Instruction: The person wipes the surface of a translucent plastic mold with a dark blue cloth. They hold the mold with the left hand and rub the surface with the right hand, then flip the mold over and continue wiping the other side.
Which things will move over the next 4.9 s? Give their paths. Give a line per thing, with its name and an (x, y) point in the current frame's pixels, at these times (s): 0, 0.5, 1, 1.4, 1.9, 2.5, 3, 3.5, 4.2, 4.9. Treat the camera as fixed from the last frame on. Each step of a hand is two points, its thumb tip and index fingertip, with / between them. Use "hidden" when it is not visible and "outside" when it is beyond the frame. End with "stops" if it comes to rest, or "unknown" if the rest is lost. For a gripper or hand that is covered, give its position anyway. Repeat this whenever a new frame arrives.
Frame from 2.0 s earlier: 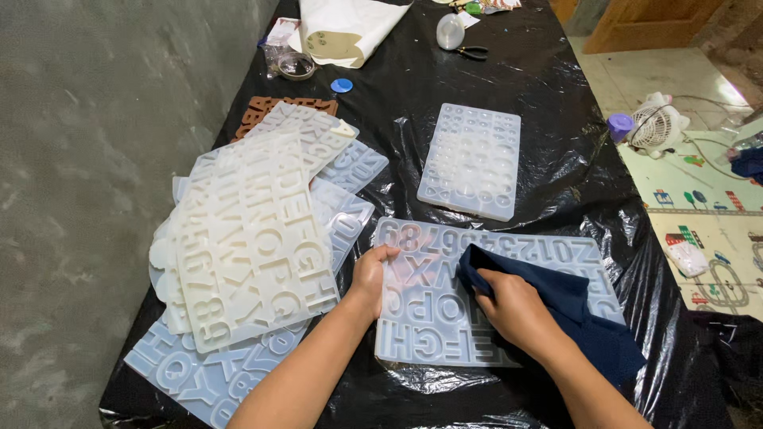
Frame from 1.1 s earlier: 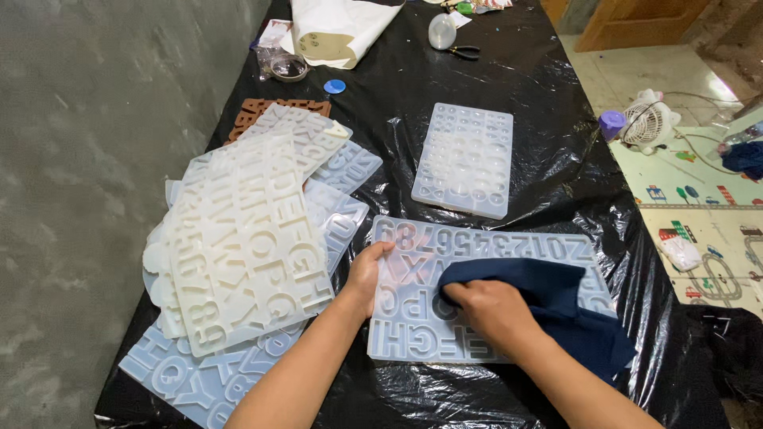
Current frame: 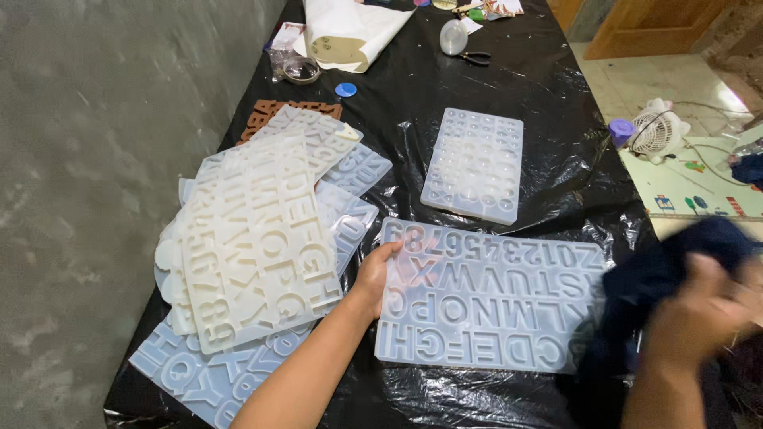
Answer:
translucent alphabet mold: (495, 296) (480, 286) (479, 288) (480, 290) stops
dark blue cloth: (653, 292) (539, 293) (556, 305) (558, 301) (564, 297) (562, 299) (563, 300) (563, 299) (565, 305) (567, 305)
left hand: (399, 245)/(410, 248) (387, 232)/(398, 234) (384, 231)/(389, 232) (389, 231)/(395, 231) (398, 224)/(405, 226) (387, 234)/(390, 237) (394, 229)/(399, 232) (388, 235)/(393, 236) stops
right hand: (698, 257)/(741, 250) (508, 275)/(509, 283) (482, 294)/(477, 288) (479, 285)/(473, 282) (518, 263)/(503, 259) (486, 277)/(482, 266) (493, 278)/(482, 273) (498, 275)/(495, 279) (502, 284)/(496, 287) (503, 281)/(495, 282)

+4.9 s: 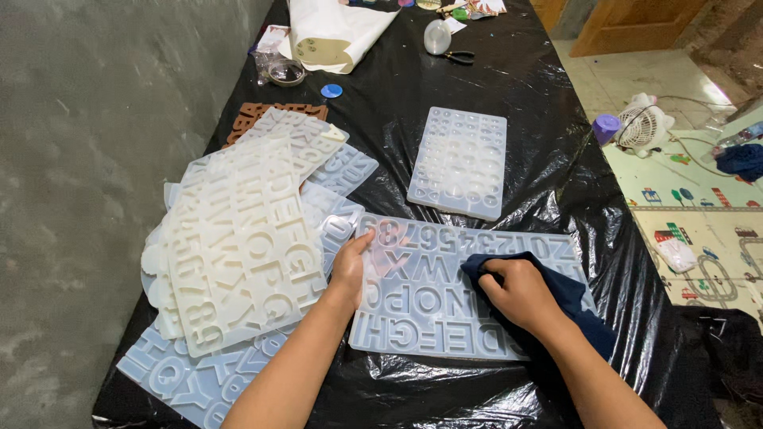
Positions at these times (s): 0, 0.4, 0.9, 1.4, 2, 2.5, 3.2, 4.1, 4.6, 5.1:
dark blue cloth: (551, 297) (548, 304) (562, 284) (563, 271) (564, 273) (568, 272) (571, 280) (568, 272) (562, 268) (560, 265)
left hand: (374, 233)/(381, 237) (377, 231)/(382, 238) (380, 229)/(383, 236) (381, 224)/(390, 227) (377, 228)/(383, 223) (372, 230)/(379, 225) (373, 232)/(380, 224) (366, 229)/(372, 221) (371, 227)/(377, 219) (373, 227)/(379, 219)
right hand: (488, 275)/(482, 277) (541, 254)/(537, 244) (504, 279)/(493, 267) (501, 275)/(482, 268) (503, 272)/(495, 269) (500, 280)/(509, 262) (491, 268)/(502, 278) (493, 255)/(506, 275) (491, 274)/(496, 277) (504, 270)/(497, 271)

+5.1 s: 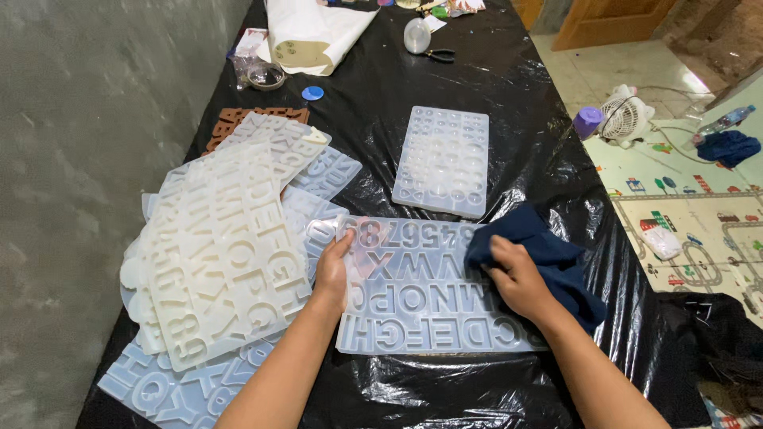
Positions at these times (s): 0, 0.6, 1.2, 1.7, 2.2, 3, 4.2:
dark blue cloth: (544, 260) (545, 258) (547, 260) (549, 263) (579, 262) (575, 283) (577, 288)
right hand: (490, 267)/(483, 268) (488, 270)/(494, 279) (488, 268)/(484, 260) (490, 275)/(496, 281) (621, 235)/(614, 229) (505, 274)/(513, 285) (510, 276)/(517, 289)

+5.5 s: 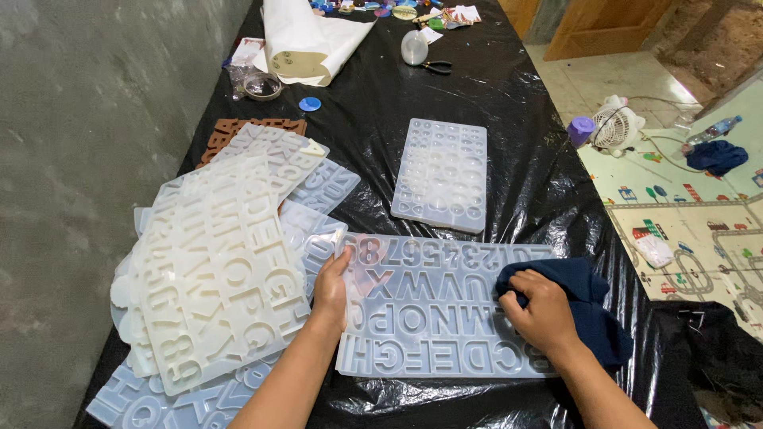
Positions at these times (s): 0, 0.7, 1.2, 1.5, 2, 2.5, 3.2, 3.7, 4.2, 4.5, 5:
dark blue cloth: (578, 302) (578, 300) (586, 300) (596, 293) (590, 295) (589, 292) (576, 287) (585, 292) (573, 284) (578, 287) (599, 273)
left hand: (352, 247)/(361, 242) (352, 245)/(360, 236) (349, 248)/(359, 239) (353, 247)/(360, 238) (352, 247)/(358, 240) (350, 247)/(358, 238) (347, 246)/(352, 241) (348, 247)/(353, 239) (349, 246)/(354, 237) (349, 247)/(360, 241) (346, 248)/(346, 245)
right hand: (508, 290)/(514, 302) (509, 288)/(512, 303) (562, 271)/(557, 283) (537, 273)/(541, 281) (525, 277)/(526, 276) (529, 278)/(527, 286) (525, 302)/(539, 280) (527, 300)/(549, 301) (540, 312)/(537, 281) (537, 292)/(545, 281) (616, 261)/(617, 258)

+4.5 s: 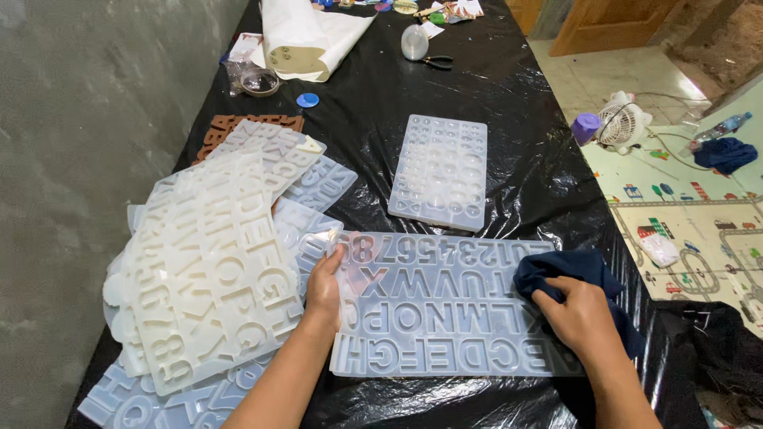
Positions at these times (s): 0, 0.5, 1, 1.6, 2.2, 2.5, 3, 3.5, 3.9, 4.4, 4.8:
dark blue cloth: (578, 288) (600, 274) (596, 282) (600, 280) (609, 277) (607, 279) (611, 286) (614, 287) (614, 288) (460, 291) (449, 297)
left hand: (343, 246)/(355, 240) (339, 248)/(341, 245) (342, 246)/(347, 237) (341, 246)/(349, 240) (341, 246)/(348, 239) (341, 245)/(348, 238) (342, 245)/(348, 237) (343, 245)/(348, 237) (345, 242)/(358, 225) (351, 267)/(379, 263) (356, 254)/(389, 259)
right hand: (536, 293)/(545, 281) (618, 262)/(619, 258) (538, 291)/(562, 302) (537, 292)/(553, 288) (558, 276)/(564, 276) (550, 297)/(578, 304) (552, 295)/(577, 299) (545, 290)/(571, 291) (545, 284)/(572, 287) (410, 333)/(402, 301) (374, 327)/(357, 304)

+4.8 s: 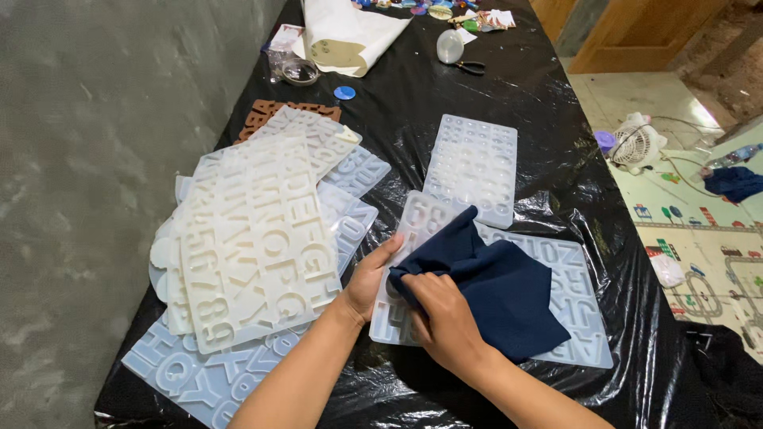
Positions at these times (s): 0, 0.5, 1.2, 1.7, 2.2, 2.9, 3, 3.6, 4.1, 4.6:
left hand: (404, 237)/(434, 244) (410, 247)/(429, 240) (406, 248)/(414, 247) (402, 236)/(435, 241) (402, 241)/(424, 237) (395, 236)/(427, 232) (395, 236)/(429, 232) (400, 247)/(423, 243) (394, 254)/(426, 244) (391, 258)/(419, 248)
right hand: (416, 307)/(402, 284) (410, 304)/(407, 275) (421, 304)/(402, 297) (430, 319)/(419, 286) (420, 319)/(423, 280) (426, 326)/(425, 304) (427, 326)/(425, 304) (489, 265)/(492, 259) (466, 297)/(465, 283) (443, 299)/(457, 286)

